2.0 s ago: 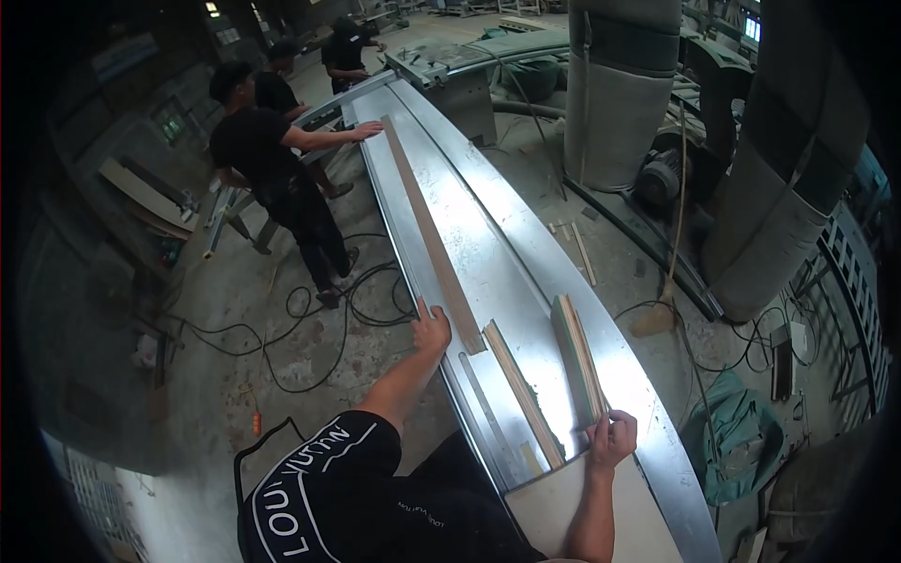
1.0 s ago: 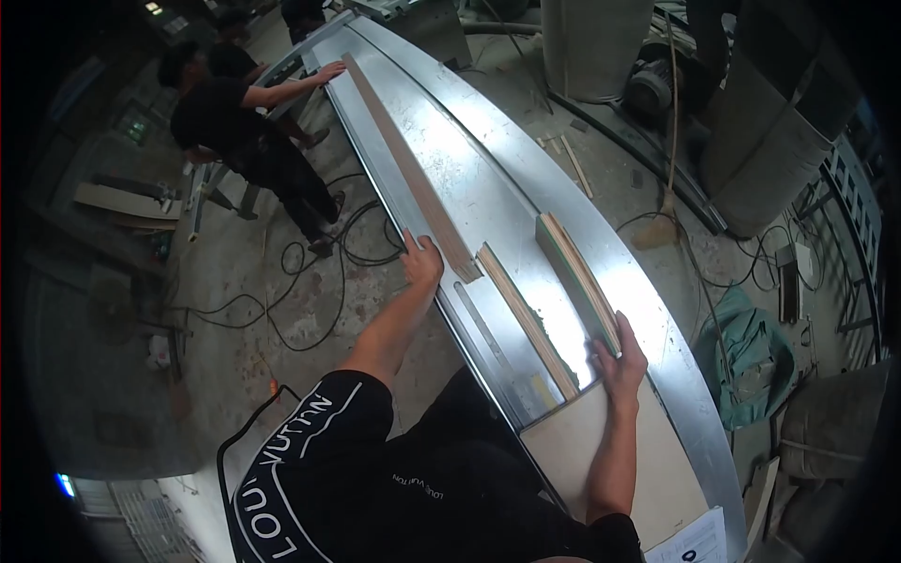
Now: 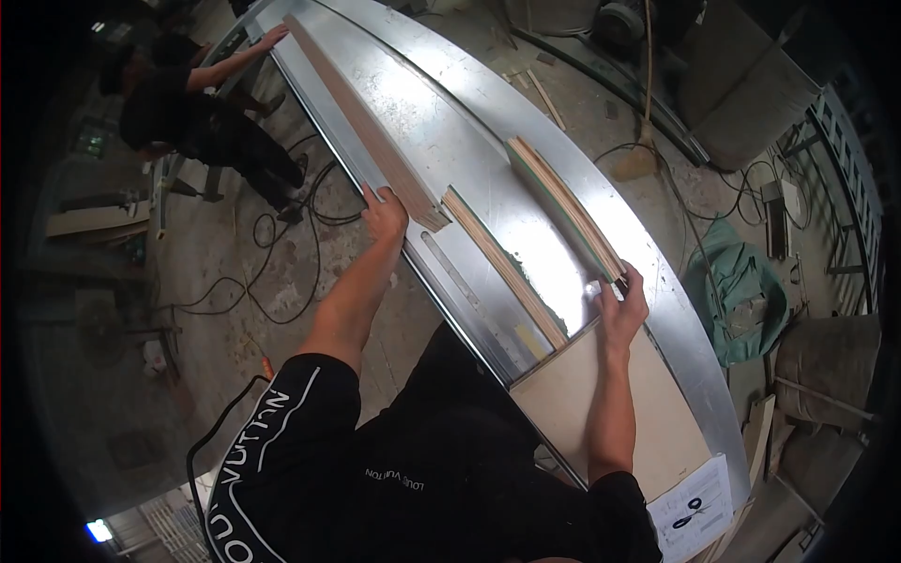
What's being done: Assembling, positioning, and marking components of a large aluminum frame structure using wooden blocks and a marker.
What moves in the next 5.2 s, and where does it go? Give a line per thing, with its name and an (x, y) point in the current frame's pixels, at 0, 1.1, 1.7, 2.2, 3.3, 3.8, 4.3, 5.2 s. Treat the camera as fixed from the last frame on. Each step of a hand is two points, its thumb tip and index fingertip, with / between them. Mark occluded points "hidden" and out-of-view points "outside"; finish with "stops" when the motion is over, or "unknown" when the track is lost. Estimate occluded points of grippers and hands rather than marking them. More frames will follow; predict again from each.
right hand: (607, 281)/(625, 264) (617, 279)/(632, 258) (619, 277)/(635, 258) (612, 278)/(632, 264) (629, 277)/(624, 284) (653, 282)/(655, 284) (647, 276)/(654, 284) (643, 271)/(646, 269)

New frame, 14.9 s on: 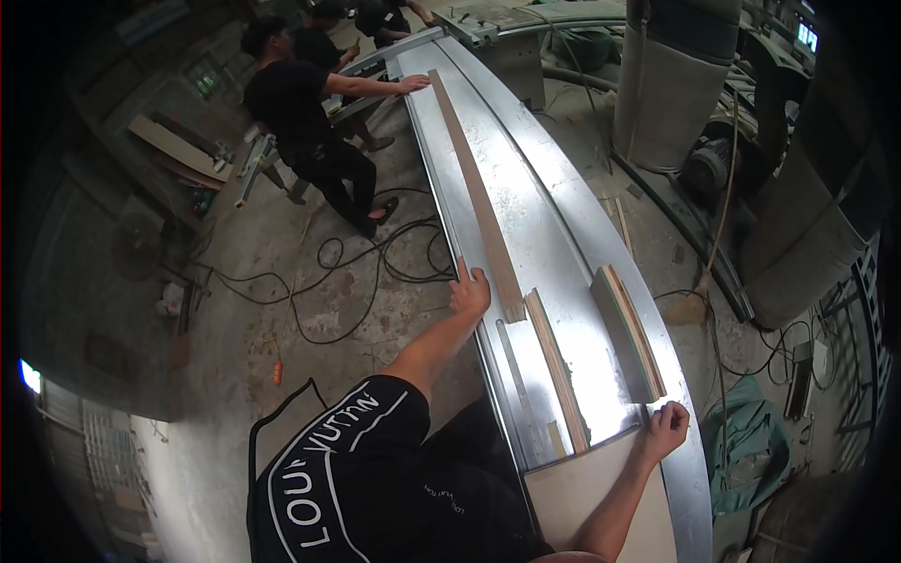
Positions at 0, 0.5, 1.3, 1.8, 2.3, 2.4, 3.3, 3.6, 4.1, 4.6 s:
right hand: (669, 404)/(670, 405) (666, 404)/(669, 401) (633, 407)/(637, 411) (657, 406)/(662, 409) (658, 402)/(663, 401) (659, 403)/(663, 402) (660, 401)/(664, 399) (658, 401)/(661, 398) stops

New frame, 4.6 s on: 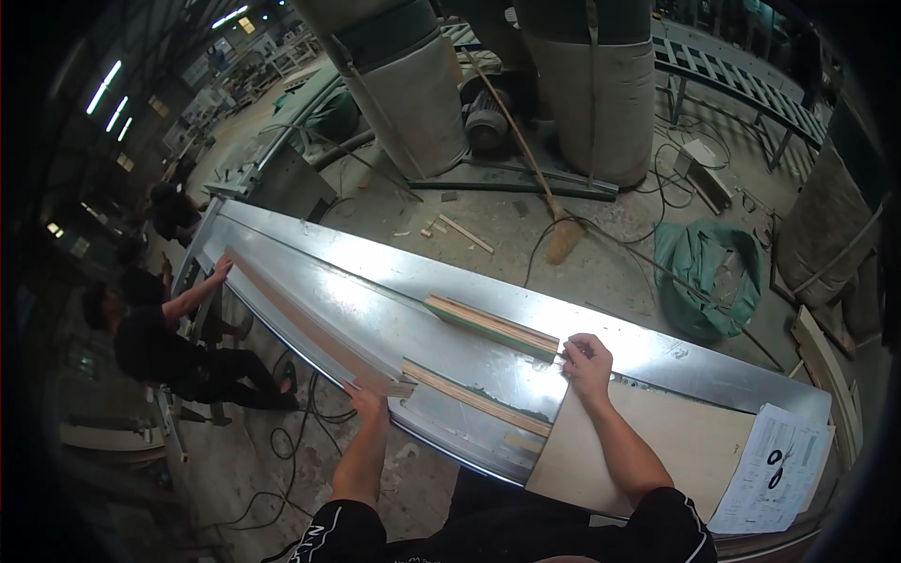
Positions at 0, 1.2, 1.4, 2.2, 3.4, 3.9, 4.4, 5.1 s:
left hand: (359, 377)/(341, 381) (371, 374)/(351, 373) (365, 377)/(342, 370) (370, 371)/(355, 362) (370, 377)/(343, 379) stops

